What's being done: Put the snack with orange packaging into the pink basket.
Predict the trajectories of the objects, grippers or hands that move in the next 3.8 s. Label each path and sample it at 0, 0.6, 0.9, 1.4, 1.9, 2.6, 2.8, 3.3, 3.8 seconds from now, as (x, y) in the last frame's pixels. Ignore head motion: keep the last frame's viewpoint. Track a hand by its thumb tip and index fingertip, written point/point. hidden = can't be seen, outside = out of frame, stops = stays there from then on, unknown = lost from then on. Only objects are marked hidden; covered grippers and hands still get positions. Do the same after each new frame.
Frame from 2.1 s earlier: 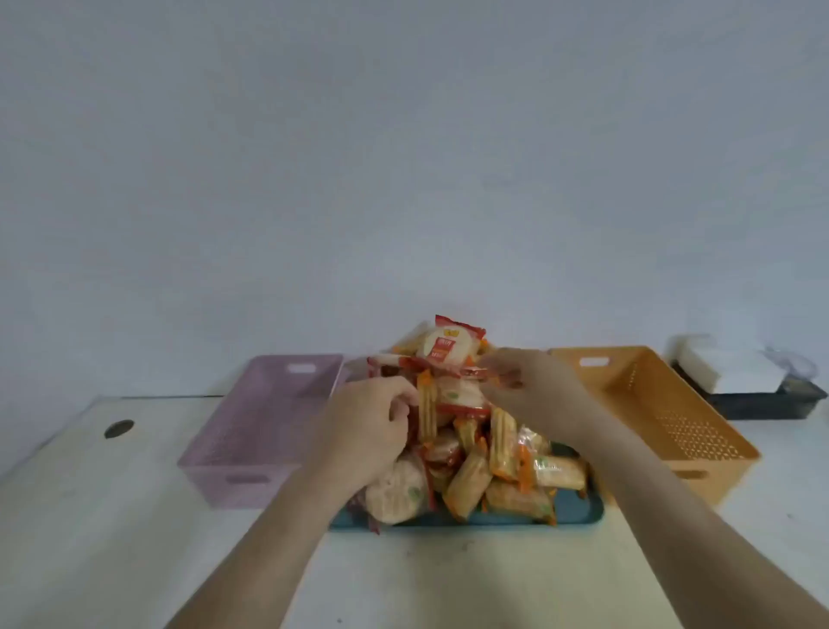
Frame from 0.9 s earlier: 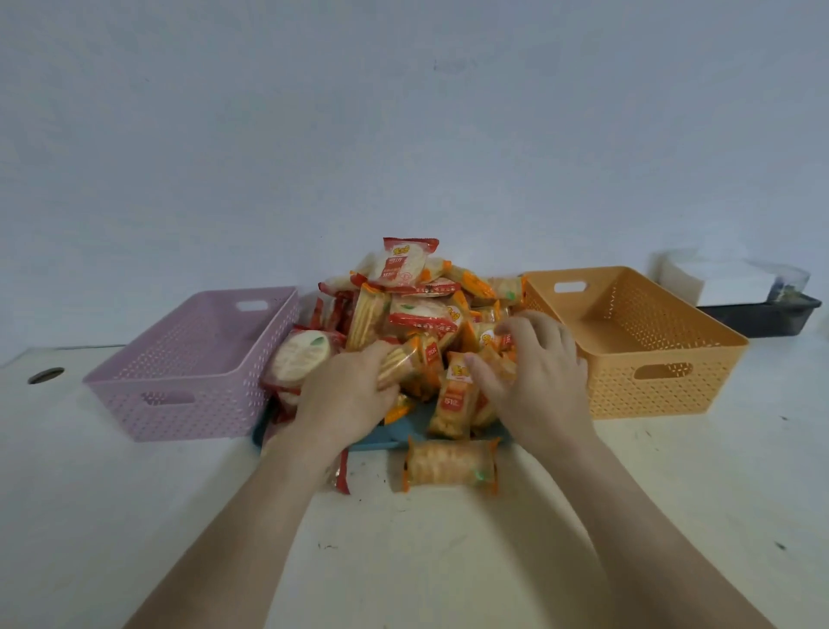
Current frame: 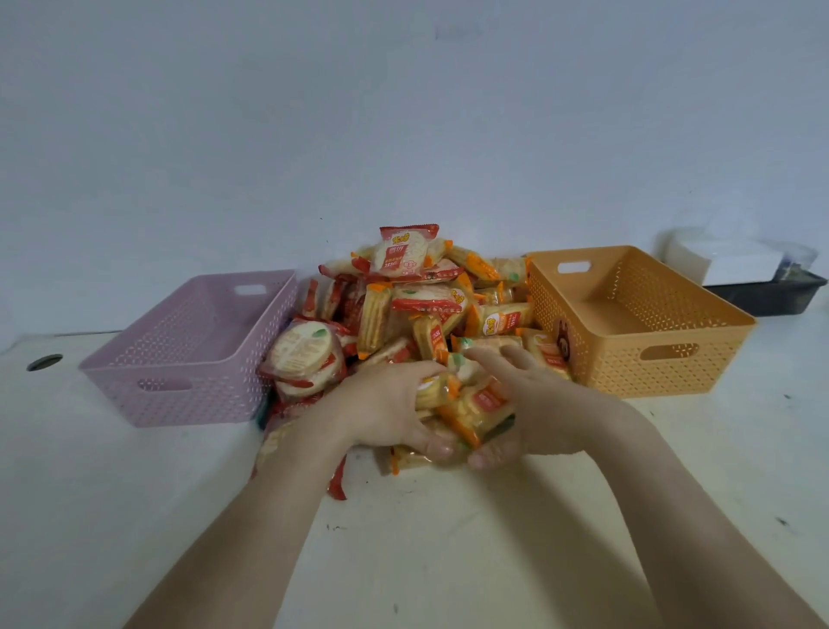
bunch of orange snack packets: (452, 412) (442, 417) (437, 433) (404, 387) (208, 296) (195, 348) stops
bunch of red round cracker packets: (302, 385) (302, 385) (302, 385) (302, 385) (302, 385) (308, 400) (322, 400) (350, 387) (486, 302)
left hand: (458, 457)/(459, 369) (419, 405)/(420, 360) (435, 495)/(422, 405) (413, 434)/(387, 366) (189, 277)/(165, 257) (328, 388)/(311, 329) (325, 373)/(311, 342) (341, 391)/(332, 367) (478, 299)/(478, 242)
right hand: (467, 466)/(464, 347) (457, 431)/(453, 376) (420, 465)/(460, 410) (379, 346)/(350, 370) (170, 218)/(238, 232) (301, 436)/(326, 373) (312, 450)/(344, 347) (354, 352)/(374, 324) (471, 283)/(505, 230)

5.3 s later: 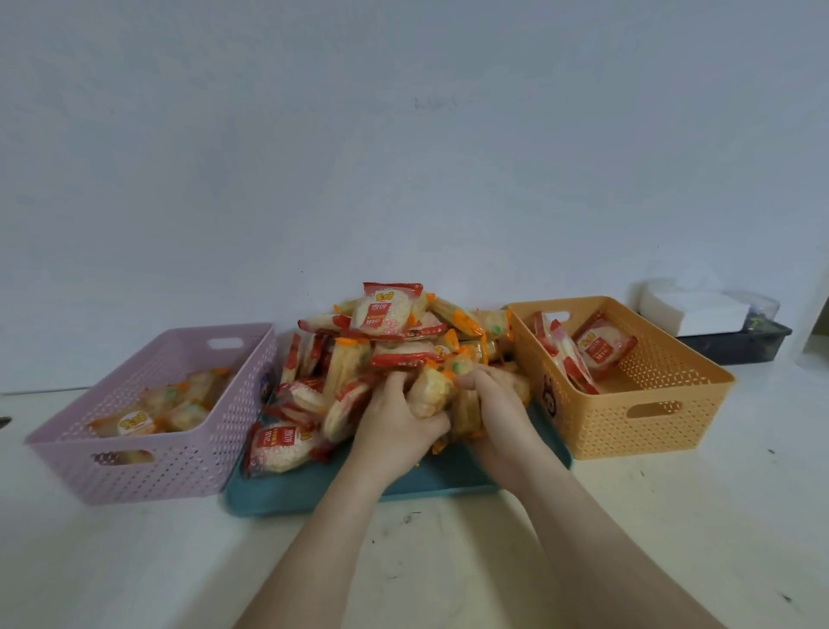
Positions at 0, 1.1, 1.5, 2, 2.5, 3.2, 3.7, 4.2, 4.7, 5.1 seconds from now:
bunch of orange snack packets: (449, 399) (428, 430) (413, 376) (179, 336) (169, 396) stops
bunch of red round cracker packets: hidden hidden hidden hidden (332, 434) (381, 421) (385, 417) (404, 417) (597, 294) (603, 375)
left hand: (453, 411)/(427, 378) (425, 427)/(422, 403) (389, 364)/(393, 361) (61, 235)/(71, 281) (271, 427)/(283, 424) (359, 431)/(337, 406) (350, 430)/(350, 370) (410, 441)/(416, 399) (589, 286)/(588, 228) (402, 402)/(398, 373)
right hand: (451, 382)/(448, 371) (423, 396)/(415, 402) (391, 344)/(390, 341) (157, 256)/(186, 276) (312, 387)/(319, 358) (410, 458)/(410, 405) (383, 435)/(393, 376) (403, 441)/(395, 362) (589, 304)/(627, 237) (471, 356)/(458, 331)

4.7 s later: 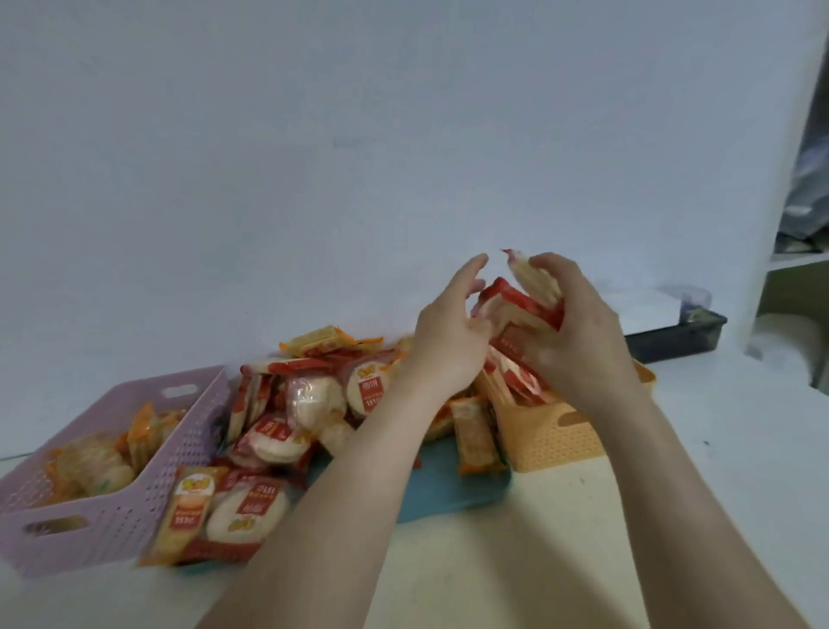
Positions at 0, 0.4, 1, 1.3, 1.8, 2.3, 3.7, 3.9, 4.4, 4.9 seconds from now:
bunch of red round cracker packets: (521, 309) (545, 384) (545, 384) (545, 384) (545, 384) (545, 384) hidden hidden hidden hidden
bunch of red round cracker packets: (246, 512) (259, 510) (277, 508) (339, 437) (356, 413) (330, 437) (512, 261) (530, 363) stops
left hand: (499, 305)/(493, 250) (335, 437)/(334, 407) (257, 494)/(262, 463) (270, 487)/(267, 452) (307, 426)/(303, 384) (311, 454)/(310, 400) (456, 389)/(465, 352) (399, 416)/(409, 375) (128, 506)/(132, 500) (192, 600)/(225, 585)
right hand: (500, 323)/(527, 255) (397, 385)/(387, 359) (298, 512)/(287, 471) (342, 432)/(347, 422) (373, 419)/(366, 412) (326, 473)/(326, 412) (508, 298)/(527, 227) (477, 398)/(471, 331) (274, 499)/(270, 456) (141, 526)/(219, 428)

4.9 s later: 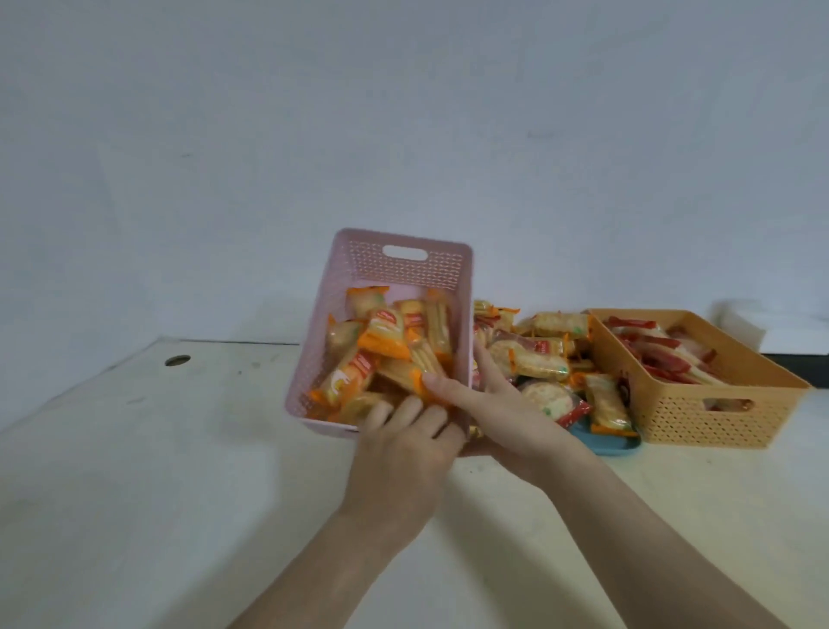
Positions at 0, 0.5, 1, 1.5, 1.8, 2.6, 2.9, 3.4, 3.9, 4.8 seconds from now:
pink plastic basket: (385, 337) (598, 453) (595, 497) (612, 489) stops
bunch of orange snack packets: hidden hidden (595, 503) (589, 502) (572, 453) (577, 460) (568, 451) (593, 454) (574, 487) (629, 512)
left hand: (440, 436)/(451, 438) (721, 584)/(700, 585) (431, 417)/(442, 412) (609, 542)/(595, 525) (595, 562)/(549, 518) (553, 410)/(571, 404) (540, 441)/(534, 448) (555, 501)/(542, 488) (554, 498)/(579, 456) (624, 521)/(606, 518)
right hand: (422, 377)/(445, 335) (651, 454)/(638, 457) (640, 426)/(638, 435) (591, 557)/(534, 460) (574, 459)/(558, 388) (572, 472)/(568, 430) (599, 485)/(610, 465) (609, 462)/(627, 461) (619, 528)/(617, 505) (687, 525)/(628, 476)

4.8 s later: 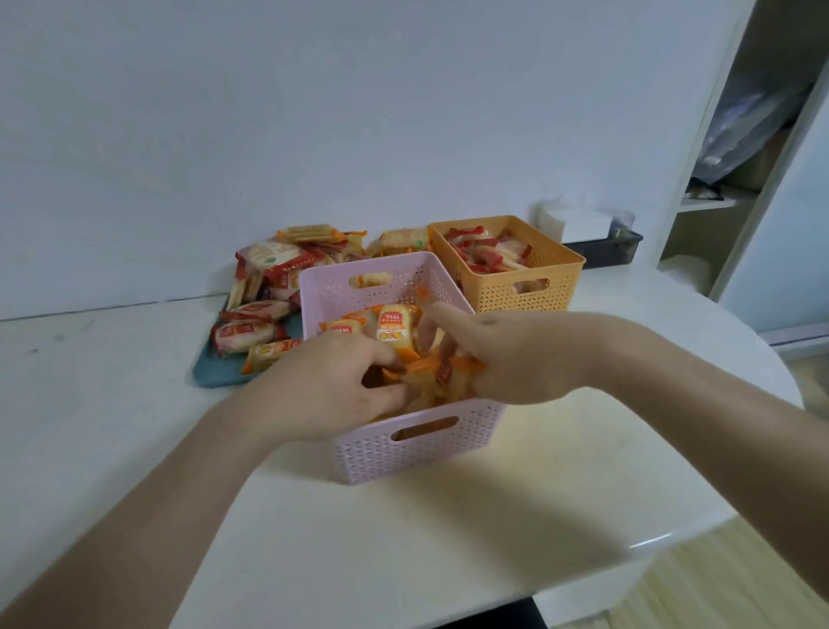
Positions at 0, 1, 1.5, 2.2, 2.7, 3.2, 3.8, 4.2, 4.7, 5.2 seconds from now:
bunch of orange snack packets: (434, 381) (415, 395) stops
bunch of orange snack packets: hidden (401, 364) (417, 358) (422, 363) (410, 368) (409, 362) (404, 376) (393, 378) (411, 380) (411, 380)
orange snack packet: hidden hidden hidden hidden hidden hidden (343, 327) (343, 327) (343, 327) (359, 334)
orange snack packet: hidden (407, 302) (407, 302) (407, 302) (407, 302) (407, 302) (407, 302) (407, 302) (407, 302) (401, 321)
left hand: (423, 387)/(415, 390) (383, 322)/(398, 326) (402, 378)/(393, 361) (451, 341)/(390, 373) (398, 358)/(386, 380) (373, 357)/(380, 338) (397, 369)/(383, 392) (397, 353)/(366, 389) (364, 279)/(378, 283) (365, 345)/(363, 336)
right hand: (469, 376)/(423, 349) (421, 296)/(409, 271) (423, 339)/(420, 317) (437, 362)/(436, 352) (413, 354)/(410, 361) (421, 338)/(419, 340) (403, 359)/(425, 374) (393, 364)/(407, 384) (417, 283)/(408, 269) (397, 349)/(397, 306)

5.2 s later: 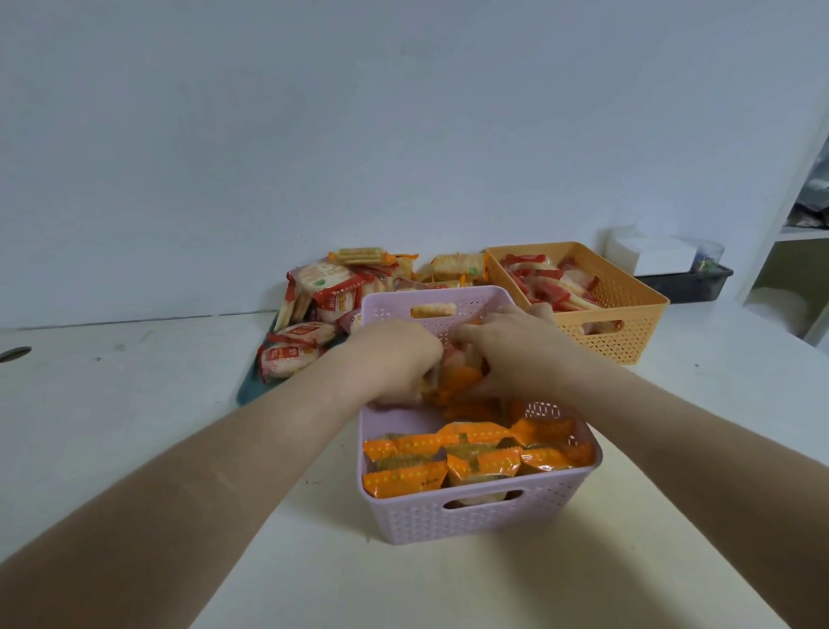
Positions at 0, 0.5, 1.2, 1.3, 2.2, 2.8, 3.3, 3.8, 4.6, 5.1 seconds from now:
orange snack packet: (412, 384) (428, 303) (412, 415) (411, 422) (401, 371) (427, 407) (412, 406) (415, 419) stops
orange snack packet: (460, 371) (484, 308) (468, 394) (478, 400) (474, 386) (484, 388) (464, 396) (499, 394) (478, 408) (478, 408)
left hand: (414, 384)/(412, 374) (422, 293)/(421, 286) (445, 399)/(417, 409) (453, 398)/(409, 413) (419, 368)/(443, 345) (484, 402)/(462, 384) (440, 392)/(448, 388) (475, 399)/(441, 420) (475, 339)/(467, 364) (410, 389)/(427, 373)
right hand: (450, 394)/(451, 343) (473, 284)/(483, 276) (469, 388)/(474, 381) (464, 405)/(460, 389) (504, 370)/(463, 357) (502, 377)/(467, 363) (462, 394)/(451, 384) (496, 396)/(475, 372) (500, 328)/(473, 321) (472, 385)/(479, 385)

